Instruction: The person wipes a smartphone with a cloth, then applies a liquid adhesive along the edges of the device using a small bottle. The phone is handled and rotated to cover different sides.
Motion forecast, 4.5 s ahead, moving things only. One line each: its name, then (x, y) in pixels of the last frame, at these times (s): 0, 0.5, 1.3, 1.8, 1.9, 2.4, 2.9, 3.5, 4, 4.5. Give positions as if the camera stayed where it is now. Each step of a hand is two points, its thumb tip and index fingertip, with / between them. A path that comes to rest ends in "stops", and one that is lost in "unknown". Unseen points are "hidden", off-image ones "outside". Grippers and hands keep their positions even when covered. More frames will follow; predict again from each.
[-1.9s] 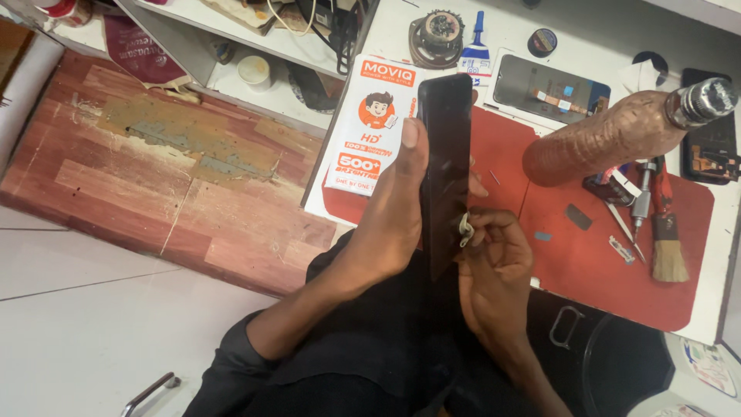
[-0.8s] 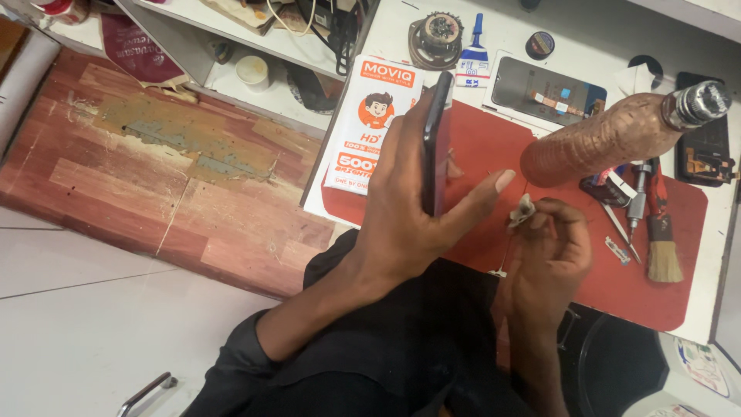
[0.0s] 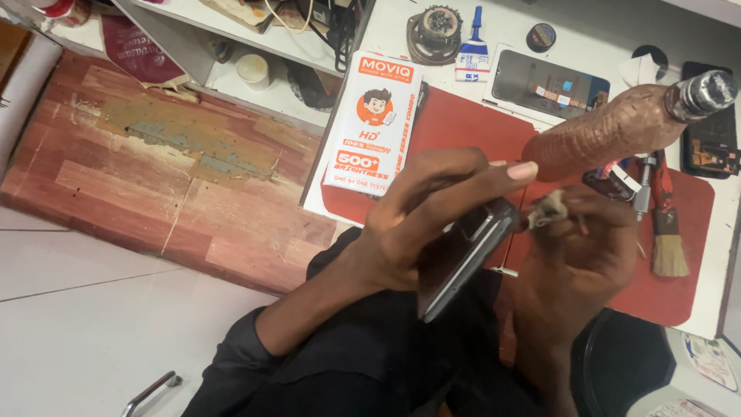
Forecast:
black smartphone: (465, 257) (478, 226) (479, 213) (418, 213) (419, 216) (422, 217) (417, 225) (423, 226) (448, 198) (446, 190)
small stained cloth: (546, 210) (491, 251) (487, 235) (549, 213) (538, 218) (533, 218) (544, 223) stops
black adhesive tube: (613, 181) (613, 181) (613, 181) (613, 181) (613, 181) (613, 181) (613, 181) (615, 176) (725, 233) (507, 175)
left hand: (506, 224)/(510, 168) (514, 232)/(505, 150) (511, 224)/(506, 142) (471, 270)/(504, 178) (466, 271)/(502, 175) (411, 244)/(492, 149) (427, 266)/(496, 175) (433, 272)/(502, 193) (492, 194)/(453, 103) (489, 211)/(471, 214)
right hand: (560, 218)/(569, 208) (471, 244)/(508, 245) (468, 249)/(506, 240) (556, 224)/(562, 210) (545, 225)/(550, 212) (536, 221)/(546, 204) (574, 202)/(608, 186) (600, 190)/(617, 177) (715, 255)/(724, 248) (506, 218)/(503, 212)

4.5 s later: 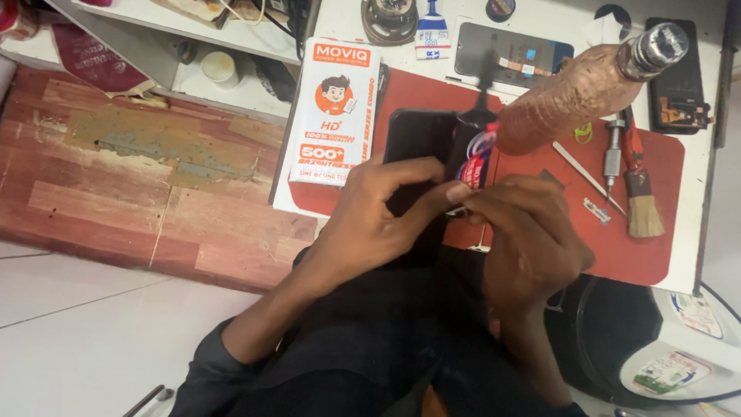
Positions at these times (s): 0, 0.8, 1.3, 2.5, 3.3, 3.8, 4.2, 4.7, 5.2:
black smartphone: (417, 174) (460, 215) (404, 197) (385, 191) (415, 200) (427, 194) (431, 190) (445, 202) (445, 202)
black adhesive tube: (472, 153) (523, 258) (491, 242) (553, 221) (595, 216) (613, 220) (614, 221) (606, 242) (606, 242)
small black tube cap: (486, 74) hidden hidden hidden (425, 95) stops
left hand: (461, 191)/(445, 196) (479, 256)/(489, 226) (445, 242)/(442, 205) (363, 95)/(436, 127) (436, 169)/(451, 155) (458, 196)/(469, 166) (462, 200)/(467, 162) (473, 212)/(487, 145) (467, 209)/(475, 158)
right hand: (480, 196)/(475, 191) (485, 247)/(509, 217) (493, 247)/(508, 229) (581, 243)/(560, 192) (622, 222)/(619, 162) (625, 207)/(638, 172) (619, 218)/(655, 178) (601, 233)/(661, 191) (580, 244)/(665, 196)

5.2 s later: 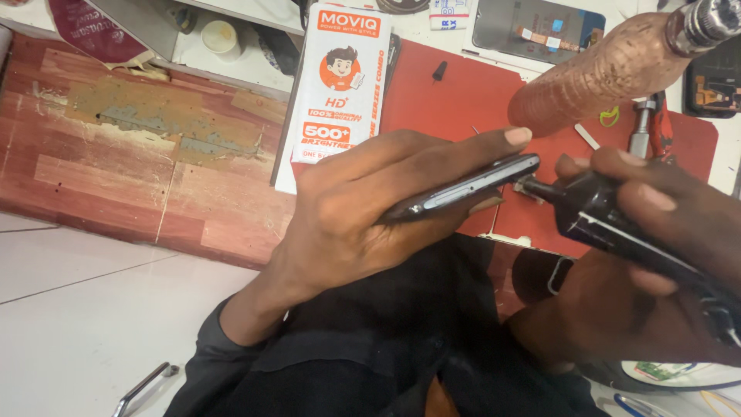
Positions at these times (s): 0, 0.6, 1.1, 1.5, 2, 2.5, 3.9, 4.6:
black smartphone: (459, 191) (458, 193) (453, 192) (426, 182) (435, 180) (435, 181) (433, 182) (423, 191)
black adhesive tube: (632, 237) (640, 231) (648, 215) (657, 198) (630, 210) hidden hidden hidden
left hand: (481, 198)/(495, 143) (473, 201)/(501, 138) (473, 203)/(491, 141) (459, 179)/(442, 145) (466, 185)/(452, 137) (470, 186)/(455, 131) (464, 185)/(449, 146) (447, 154)/(451, 134)
right hand: (602, 238)/(704, 189) (581, 241)/(714, 188) (572, 251)/(726, 192) (620, 245)/(708, 155) (663, 236)/(653, 162) unknown

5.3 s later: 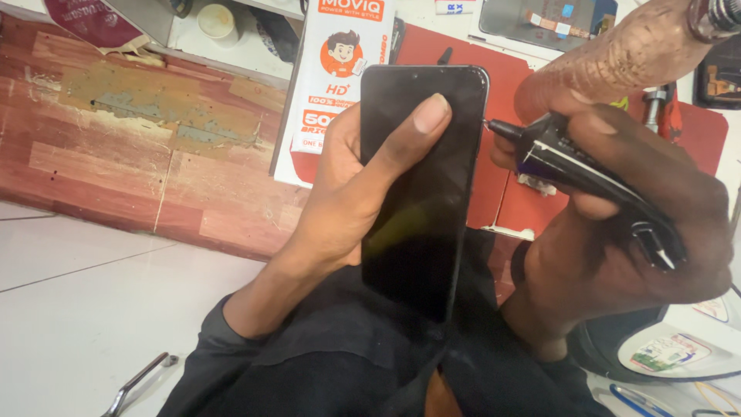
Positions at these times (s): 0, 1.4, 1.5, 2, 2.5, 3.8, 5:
black smartphone: (419, 188) (423, 185) (423, 184) (422, 183) (421, 181) (412, 172) (400, 156)
black adhesive tube: (591, 180) (580, 184) (580, 183) (579, 181) (564, 207) (540, 225) (525, 222)
left hand: (441, 104)/(453, 108) (443, 128)/(452, 113) (445, 126)/(454, 111) (447, 125)/(451, 113) (445, 116)/(452, 110) (431, 92)/(440, 101) (407, 69)/(425, 65)
right hand: (585, 194)/(615, 141) (575, 186)/(602, 132) (574, 183)/(601, 129) (571, 181)/(605, 132) (562, 212)/(578, 164) (502, 176)/(509, 154) (535, 206)/(521, 192)

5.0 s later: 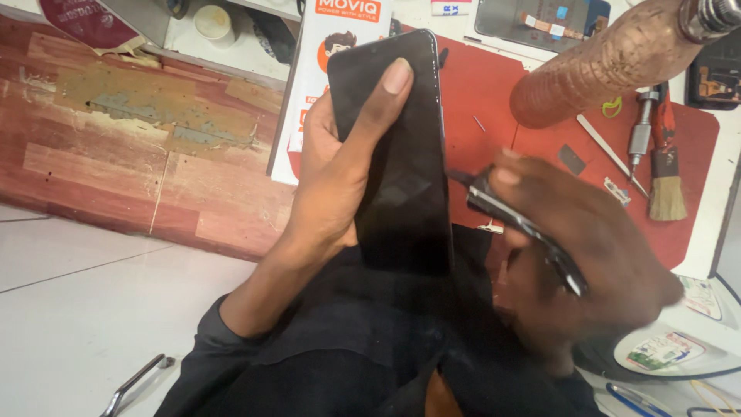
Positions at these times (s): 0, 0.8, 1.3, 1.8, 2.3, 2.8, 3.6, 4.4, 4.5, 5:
black smartphone: (397, 155) (401, 154) (389, 144) (388, 143) (387, 140) (389, 141) (395, 146) stops
black adhesive tube: (521, 220) (485, 214) (520, 247) (519, 242) (517, 243) (512, 251) (508, 223) (507, 219) (508, 229) (509, 216)
left hand: (404, 69)/(421, 65) (405, 66)/(428, 71) (380, 58)/(408, 56) (380, 63)/(407, 61) (388, 57)/(404, 56) (388, 64)/(405, 60) (397, 72)/(411, 69) (400, 70)/(410, 66) (395, 70)/(410, 65) (404, 81)/(415, 67)
right hand: (530, 204)/(517, 190) (490, 197)/(481, 169) (507, 247)/(532, 232) (514, 231)/(521, 208) (511, 228)/(516, 206) (501, 215)/(493, 203) (514, 208)/(510, 188) (502, 188)/(502, 164) (503, 186)/(495, 161) (504, 198)/(511, 184)

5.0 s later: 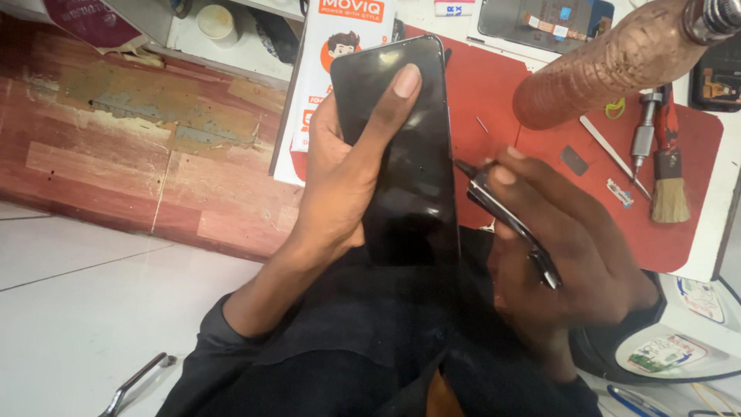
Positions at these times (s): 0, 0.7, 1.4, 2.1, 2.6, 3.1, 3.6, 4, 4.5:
black smartphone: (401, 151) (402, 155) (395, 145) (391, 143) stops
black adhesive tube: (512, 218) (511, 218) (554, 268) (518, 254) (519, 262) (535, 265) (517, 261) stops
left hand: (407, 82)/(418, 68) (413, 90)/(423, 82) (395, 73)/(413, 72) (390, 74)/(407, 75) (387, 72)/(406, 71) (387, 65)/(403, 61) (381, 67)/(401, 67) (392, 65)/(406, 60) (391, 74)/(408, 68)
right hand: (507, 200)/(513, 185) (510, 194)/(509, 176) (541, 237)/(562, 213) (510, 246)/(524, 223) (511, 254)/(519, 231) (522, 226)/(535, 202) (507, 251)/(519, 228) (507, 242)/(517, 223) (507, 239)/(517, 222)

